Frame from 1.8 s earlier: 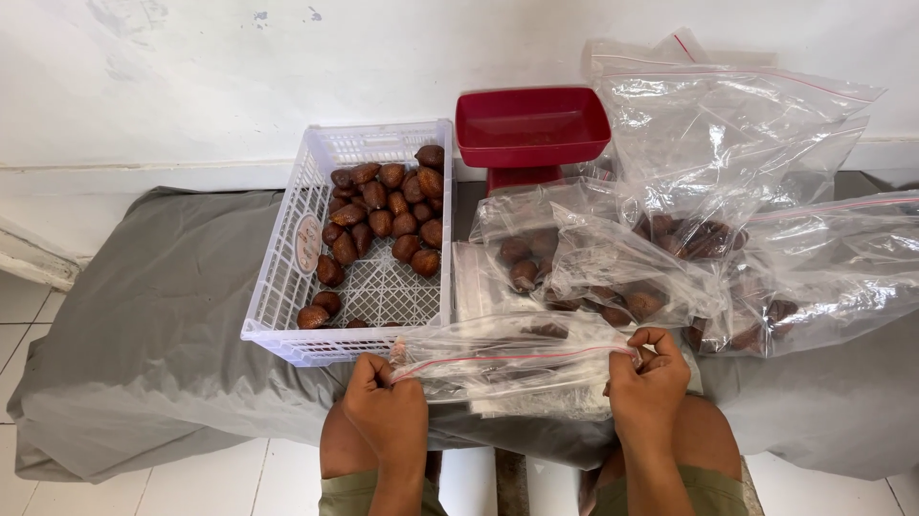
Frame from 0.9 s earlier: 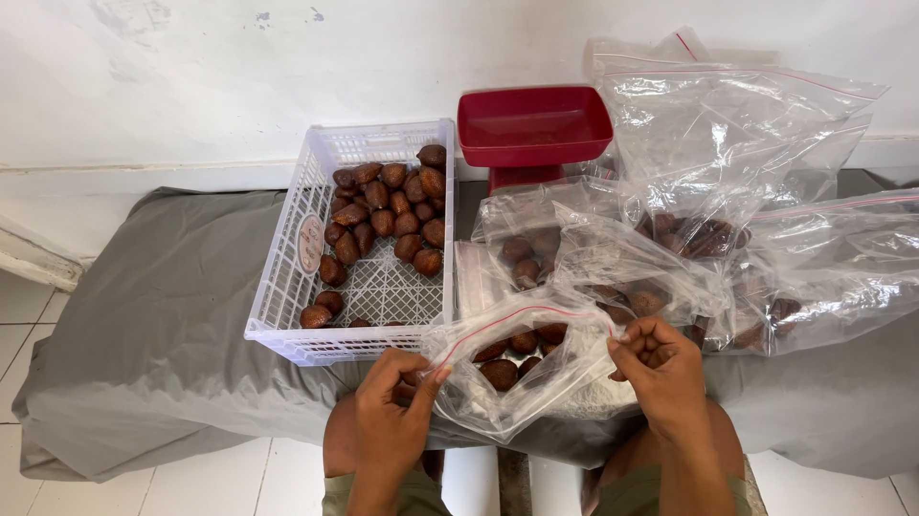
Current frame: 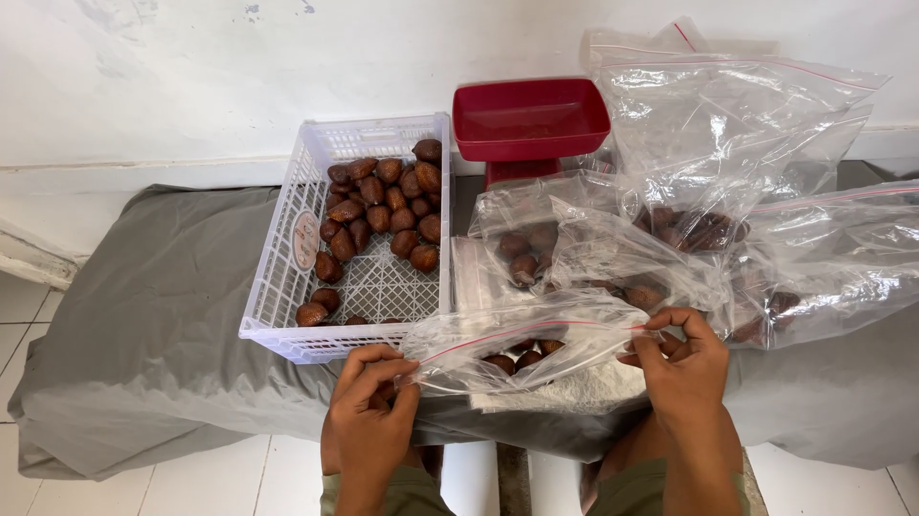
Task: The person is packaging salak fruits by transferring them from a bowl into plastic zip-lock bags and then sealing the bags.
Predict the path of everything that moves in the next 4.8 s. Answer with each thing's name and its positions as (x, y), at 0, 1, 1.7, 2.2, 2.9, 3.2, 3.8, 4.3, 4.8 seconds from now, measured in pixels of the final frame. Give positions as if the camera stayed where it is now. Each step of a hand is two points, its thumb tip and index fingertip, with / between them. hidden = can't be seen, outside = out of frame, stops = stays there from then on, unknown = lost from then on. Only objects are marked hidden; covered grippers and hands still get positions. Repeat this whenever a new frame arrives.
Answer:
clear zip-lock bag of salak fruits: (523, 348) (527, 359) (557, 331) (563, 331) stops
left hand: (410, 386)/(417, 371) (426, 390)/(422, 378) (456, 372)/(450, 365) (451, 375)/(437, 363) (452, 382)/(439, 373) (449, 385)/(436, 383) (438, 377)/(428, 378) (446, 382)/(442, 379) (439, 385)/(428, 385)
right hand: (641, 340)/(652, 326) (680, 338)/(675, 329) (478, 374)/(476, 354) (478, 366)/(480, 367) (464, 373)/(467, 374) (467, 375)/(467, 381) (470, 367)/(470, 371) (468, 373)/(473, 376) (475, 375)/(484, 375)

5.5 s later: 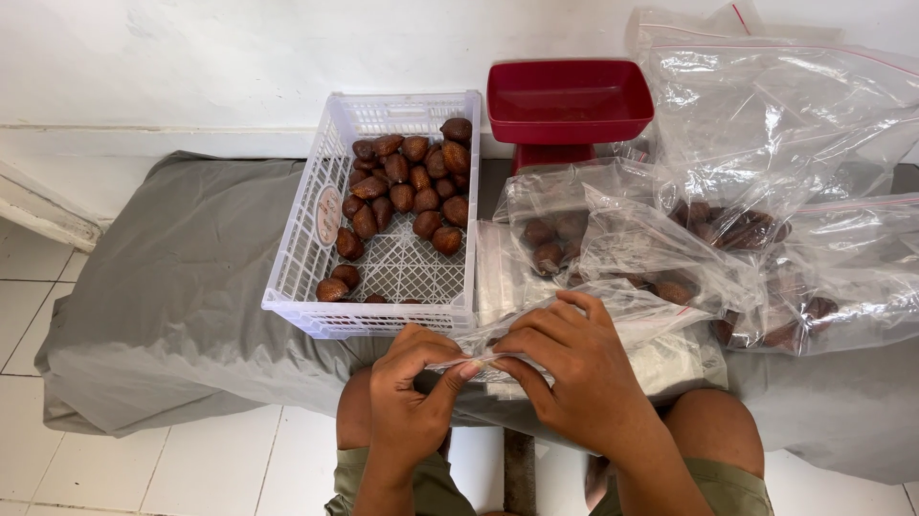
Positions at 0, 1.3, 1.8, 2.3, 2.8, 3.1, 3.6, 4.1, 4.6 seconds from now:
clear zip-lock bag of salak fruits: (596, 322) (600, 324) (599, 325) (599, 325) (541, 338) (530, 338) (560, 330) (581, 337) (580, 327)
left hand: (481, 369)/(469, 368) (493, 381)/(481, 378) (489, 374)/(482, 368) (466, 373)/(455, 371) (443, 383)/(454, 371) (428, 359)/(420, 356) (553, 343)/(562, 343) (600, 359)/(577, 326) (592, 345)/(589, 343)
right hand: (499, 362)/(503, 359) (507, 368)/(508, 371) (501, 366)/(501, 367) (501, 365)/(509, 371) (519, 363)/(524, 369) (538, 356)/(545, 352) (595, 346)/(590, 330) (628, 336)/(631, 328) (618, 344)/(622, 340)

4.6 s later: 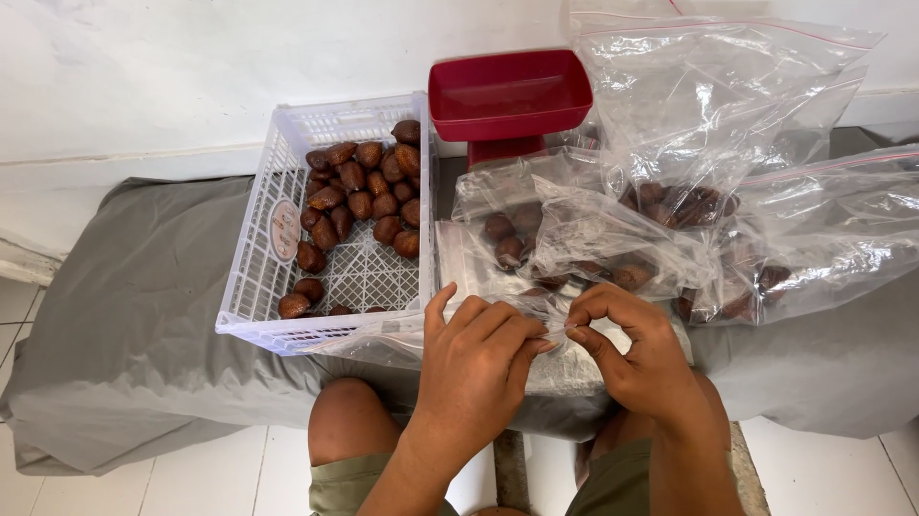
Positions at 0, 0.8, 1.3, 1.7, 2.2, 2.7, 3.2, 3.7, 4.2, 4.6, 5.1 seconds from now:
clear zip-lock bag of salak fruits: (531, 322) (528, 322) (530, 323) (529, 322) (526, 323) (528, 325) (528, 326) (513, 342) stops
left hand: (542, 340)/(539, 339) (539, 348)/(540, 350) (534, 349)/(542, 351) (524, 347)/(525, 344) (534, 354)/(531, 349) (527, 354)/(524, 359) (525, 356)/(526, 360) (492, 351)/(488, 354) (491, 354)/(489, 356) (483, 353)/(488, 357) (504, 357)/(507, 360)
right hand: (572, 336)/(574, 332) (563, 349)/(571, 342) (557, 351)/(568, 347) (557, 351)/(561, 338) (555, 356)/(560, 349) (553, 360)/(558, 350) (552, 364)/(557, 354) (556, 359)/(558, 346) (557, 352)/(558, 352) (545, 349)/(541, 348) (549, 356)/(537, 356)

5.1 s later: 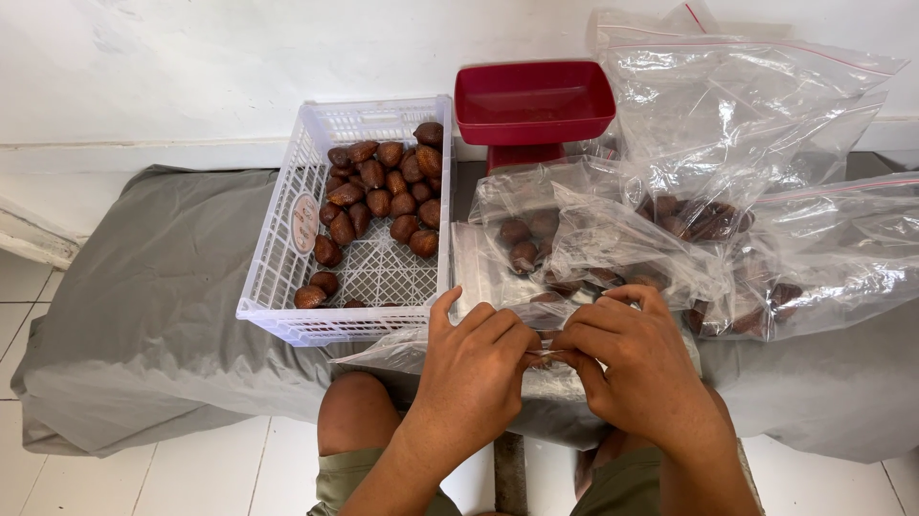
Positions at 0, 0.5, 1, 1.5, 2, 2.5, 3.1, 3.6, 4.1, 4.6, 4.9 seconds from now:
clear zip-lock bag of salak fruits: (537, 337) (539, 343) (537, 342) (534, 336) (527, 341) (520, 343) (509, 345) (508, 340) (545, 317) (559, 307) (561, 331)
left hand: (525, 354)/(528, 357) (508, 348)/(520, 350) (517, 343)/(522, 345) (492, 339)/(504, 342) (483, 342)/(498, 345) (479, 342)/(494, 339) (469, 343)/(482, 347) (445, 338)/(451, 343) (457, 361)/(405, 291) (448, 329)/(445, 315) (489, 367)/(480, 328)
right hand: (569, 356)/(558, 354) (586, 346)/(593, 342) (588, 346)/(586, 329) (595, 333)/(587, 329) (566, 331)/(560, 330) (554, 329)/(542, 333) (519, 340)/(517, 337) (548, 324)/(534, 325) (662, 286)/(664, 263) (664, 297)/(743, 216) (602, 351)/(605, 329)

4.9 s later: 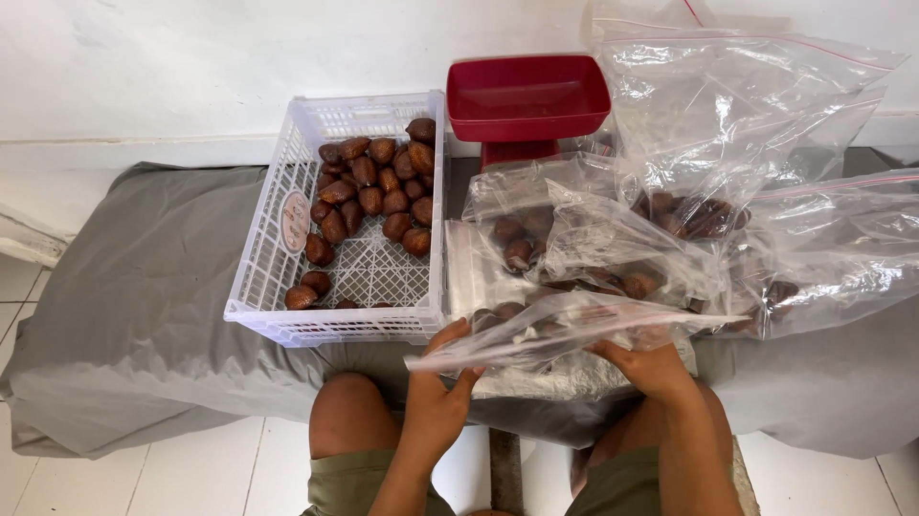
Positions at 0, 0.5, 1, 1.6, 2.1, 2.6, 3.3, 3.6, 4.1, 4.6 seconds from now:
clear zip-lock bag of salak fruits: (553, 330) (540, 332) (560, 302) (561, 285) (733, 114) (722, 133) (701, 134) (726, 131) stops
left hand: (481, 367)/(472, 328) (529, 403)/(463, 321) (494, 343)/(486, 332) (498, 332)/(512, 341) (647, 126)/(646, 153) (647, 150)/(608, 138) (617, 126)/(580, 120) (636, 191)/(630, 177) (545, 264)/(592, 215) (557, 278)/(584, 221)
right hand: (594, 348)/(598, 327) (565, 385)/(594, 312) (565, 341)/(567, 320) (617, 306)/(599, 329) (828, 105)/(817, 130) (772, 119)/(793, 113) (788, 117)/(868, 104) (736, 185)/(754, 170) (624, 266)/(620, 211) (620, 280)/(615, 220)

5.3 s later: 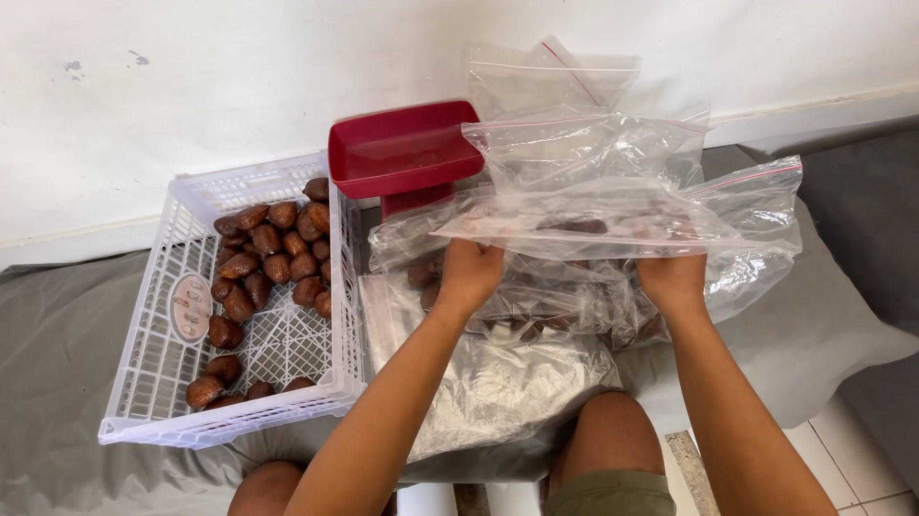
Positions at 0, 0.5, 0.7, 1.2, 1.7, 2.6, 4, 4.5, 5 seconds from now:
clear zip-lock bag of salak fruits: (582, 244) (674, 212) (743, 234) (714, 251) (712, 250) (696, 242) (668, 226) stops
clear zip-lock bag of salak fruits: (538, 298) (538, 298) (538, 298) (538, 298) (538, 298) (538, 298) (538, 298) (481, 282) (466, 309)
left hand: (489, 247)/(484, 229) (565, 169)/(572, 189) (642, 239)/(647, 269) (621, 244)/(624, 260) (604, 252)/(584, 253) (634, 339)/(630, 263) (488, 304)/(439, 262) (457, 281)/(467, 280) (434, 306)/(418, 295)
right hand: (654, 229)/(682, 211) (816, 175)/(797, 189) (891, 196)/(866, 229) (804, 239)/(779, 258) (731, 295)/(782, 282) (655, 303)/(670, 273) (542, 324)/(524, 259) (498, 283)/(494, 280) (554, 280)/(572, 294)

